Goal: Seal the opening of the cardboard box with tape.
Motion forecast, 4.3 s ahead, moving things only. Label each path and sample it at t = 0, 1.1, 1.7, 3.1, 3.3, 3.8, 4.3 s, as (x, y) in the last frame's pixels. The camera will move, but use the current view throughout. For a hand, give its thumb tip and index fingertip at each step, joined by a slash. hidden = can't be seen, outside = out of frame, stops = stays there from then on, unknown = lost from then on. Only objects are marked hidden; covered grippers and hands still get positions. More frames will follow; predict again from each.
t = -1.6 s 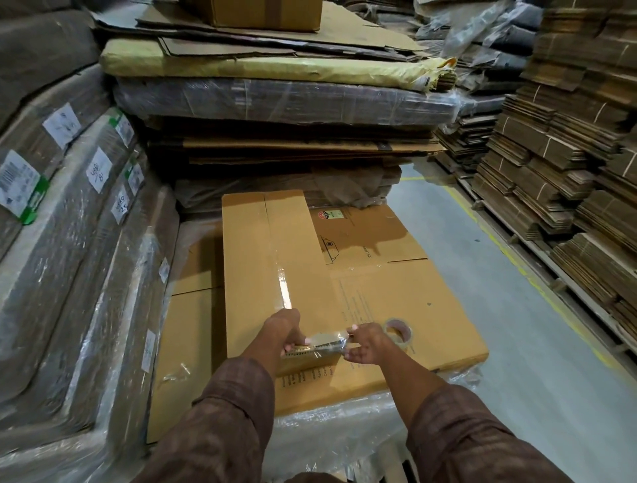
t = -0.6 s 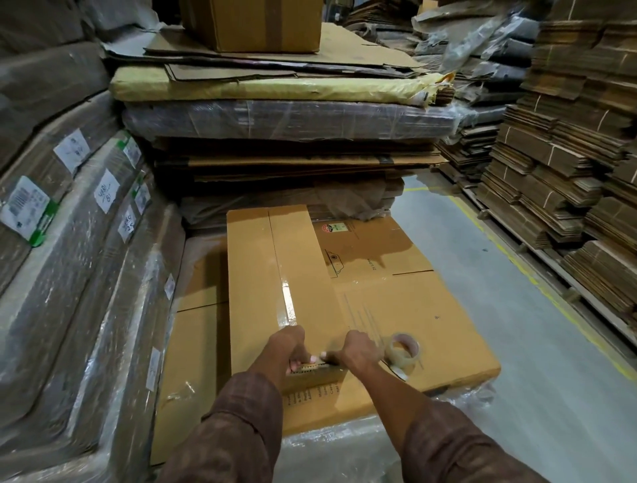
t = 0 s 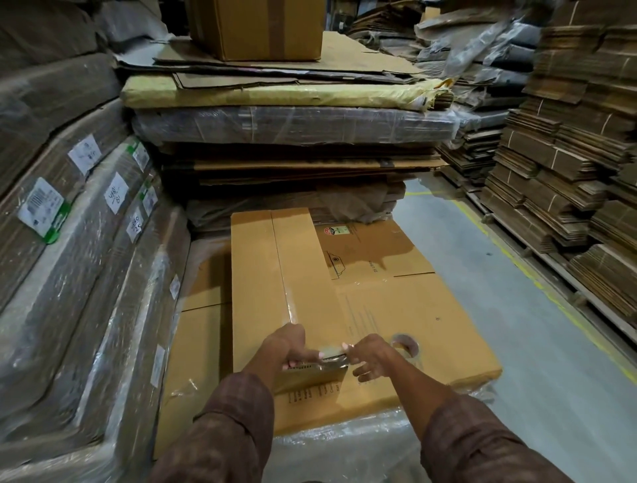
left hand: (323, 358)/(298, 360) (332, 361)/(336, 338) (325, 358)/(334, 340) (325, 361)/(334, 337) (326, 360)/(326, 326) (321, 363)/(322, 326) (310, 365)/(325, 323)
right hand: (340, 351)/(350, 363) (336, 370)/(342, 374) (336, 363)/(342, 371) (351, 356)/(355, 354) (332, 368)/(349, 331) (351, 355)/(350, 343) (354, 360)/(349, 339)

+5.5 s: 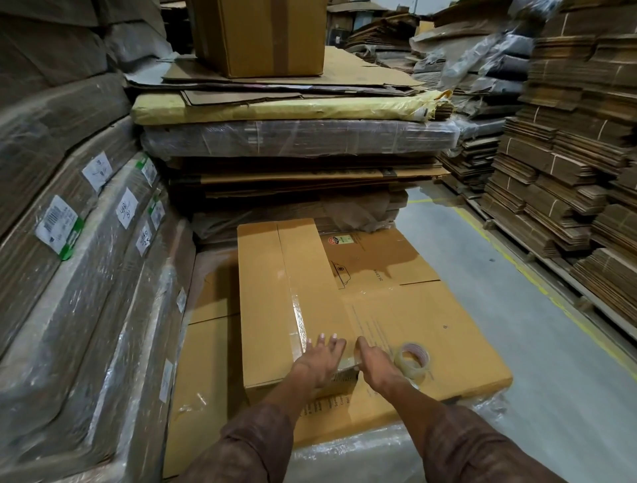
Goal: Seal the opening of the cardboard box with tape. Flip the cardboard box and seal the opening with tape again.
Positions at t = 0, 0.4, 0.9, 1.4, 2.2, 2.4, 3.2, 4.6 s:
long Crompton cardboard box: (293, 305) (293, 306) (292, 305) (291, 305) (284, 303) (280, 302) (264, 293) (308, 286)
left hand: (324, 366)/(339, 342) (336, 389)/(337, 339) (341, 356)/(320, 323) (309, 362)/(294, 347) (333, 338)/(341, 326) (317, 332)/(320, 309) (250, 376)/(240, 357) (415, 307)/(407, 315)
right hand: (363, 366)/(360, 350) (362, 356)/(358, 350) (361, 350)/(359, 362) (346, 357)/(354, 373) (380, 344)/(372, 364) (348, 318)/(338, 338) (301, 321)/(319, 342) (423, 376)/(417, 366)

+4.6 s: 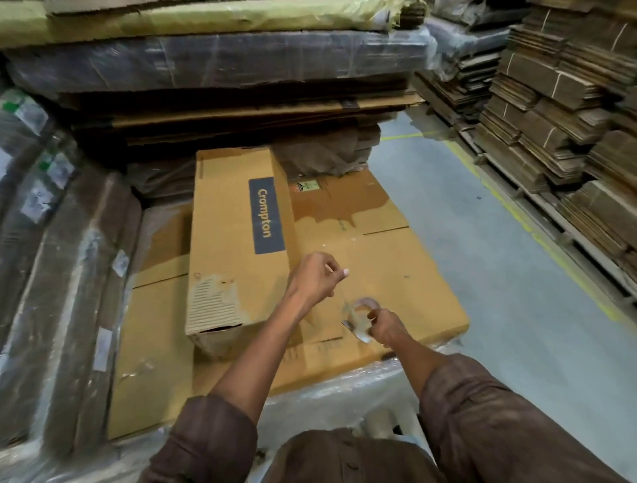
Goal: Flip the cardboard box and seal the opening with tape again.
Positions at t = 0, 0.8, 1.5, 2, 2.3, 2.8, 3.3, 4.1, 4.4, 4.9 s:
long Crompton cardboard box: (242, 249) (242, 249) (242, 252) (238, 254) (239, 256) (242, 265) stops
roll of clear tape: (362, 319) (359, 308) (313, 250) (266, 262) (262, 264) (203, 271) (189, 252) (227, 245) (235, 239) (236, 249)
left hand: (349, 270)/(339, 279) (298, 260)/(297, 261) (239, 300)/(238, 288) (213, 338)/(217, 301) (217, 330)/(217, 300) (123, 261)/(133, 247) (184, 273)/(158, 217) (180, 220)/(188, 226) (193, 220)/(197, 221) (192, 223)/(197, 233)
right hand: (370, 332)/(367, 321) (371, 310)/(368, 310) (319, 240)/(327, 241) (264, 252)/(272, 259) (256, 256)/(265, 262) (210, 267)/(209, 276) (200, 267)/(187, 263) (237, 259)/(232, 244) (248, 254)/(242, 239) (246, 260)/(240, 244)

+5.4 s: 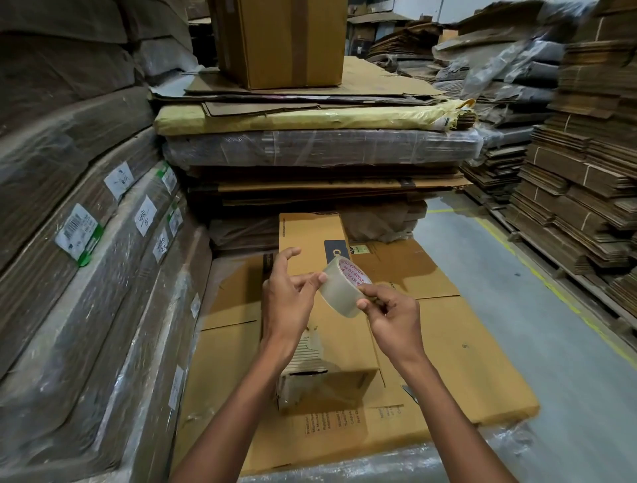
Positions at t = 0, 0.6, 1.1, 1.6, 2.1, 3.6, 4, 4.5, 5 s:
roll of clear tape: (345, 287) (348, 286) (351, 287) (351, 295) (350, 296) (345, 301) (345, 300) (342, 300) (343, 294)
left hand: (322, 271)/(298, 248) (333, 265)/(330, 261) (331, 262)/(333, 263) (329, 275)/(332, 273) (326, 274)/(327, 271) (319, 282)/(324, 278) (319, 278)/(321, 282) (314, 278)/(317, 278) (315, 273)/(318, 272)
right hand: (362, 303)/(358, 288) (362, 304)/(354, 294) (364, 304)/(355, 297) (368, 313)/(359, 303) (367, 310)/(355, 304) (367, 309)/(357, 299) (365, 306)/(356, 296) (364, 306)/(359, 297) (364, 300)/(356, 293)

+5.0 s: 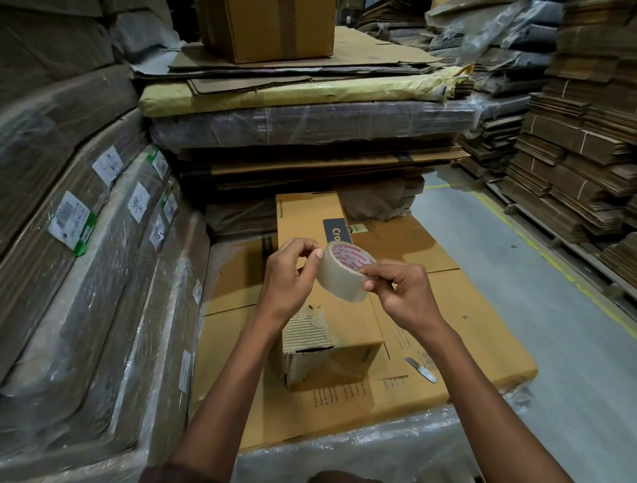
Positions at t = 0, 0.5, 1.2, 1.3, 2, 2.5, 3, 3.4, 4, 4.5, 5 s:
roll of clear tape: (346, 271) (345, 269) (342, 271) (342, 272) (347, 267) (346, 267) (349, 260) (351, 272) (357, 244) (355, 232) (355, 236)
left hand: (318, 251)/(321, 250) (320, 246)/(323, 249) (314, 252)/(316, 249) (314, 253)/(314, 252) (321, 248)/(323, 248) (316, 247)/(317, 247) (319, 245)/(321, 248) (327, 244)/(327, 251) (308, 235)/(318, 228) (314, 213)/(316, 217) (334, 214)/(325, 215)
right hand: (368, 275)/(359, 268) (364, 274)/(355, 267) (366, 274)/(356, 267) (365, 273)/(356, 266) (372, 269)/(366, 260) (371, 267)/(361, 260) (375, 265)/(366, 257) (371, 271)/(364, 259) (378, 251)/(371, 242) (373, 238)/(368, 234) (373, 244)/(370, 237)

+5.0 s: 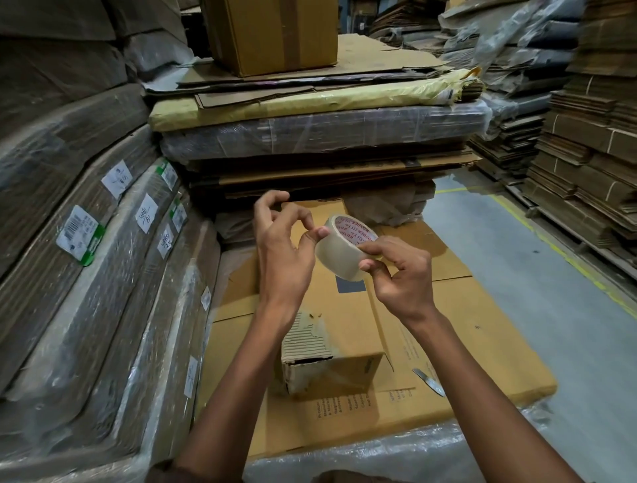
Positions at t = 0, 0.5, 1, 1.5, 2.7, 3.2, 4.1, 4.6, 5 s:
roll of clear tape: (345, 247) (352, 254) (362, 266) (385, 289) (382, 347) (379, 358) (361, 361) (359, 364) (416, 387)
left hand: (324, 225)/(313, 226) (332, 225)/(323, 229) (330, 233)/(332, 234) (334, 237)/(327, 239) (284, 317)/(277, 320) (289, 348)/(283, 352) (285, 348)/(279, 354) (288, 350)/(281, 355) (335, 320)/(337, 332)
right hand: (364, 254)/(362, 247) (372, 258)/(370, 251) (353, 277)/(365, 254) (361, 274)/(383, 285) (348, 328)/(375, 335) (350, 348)/(363, 344) (333, 349)/(345, 345) (333, 352)/(345, 347) (392, 370)/(412, 374)

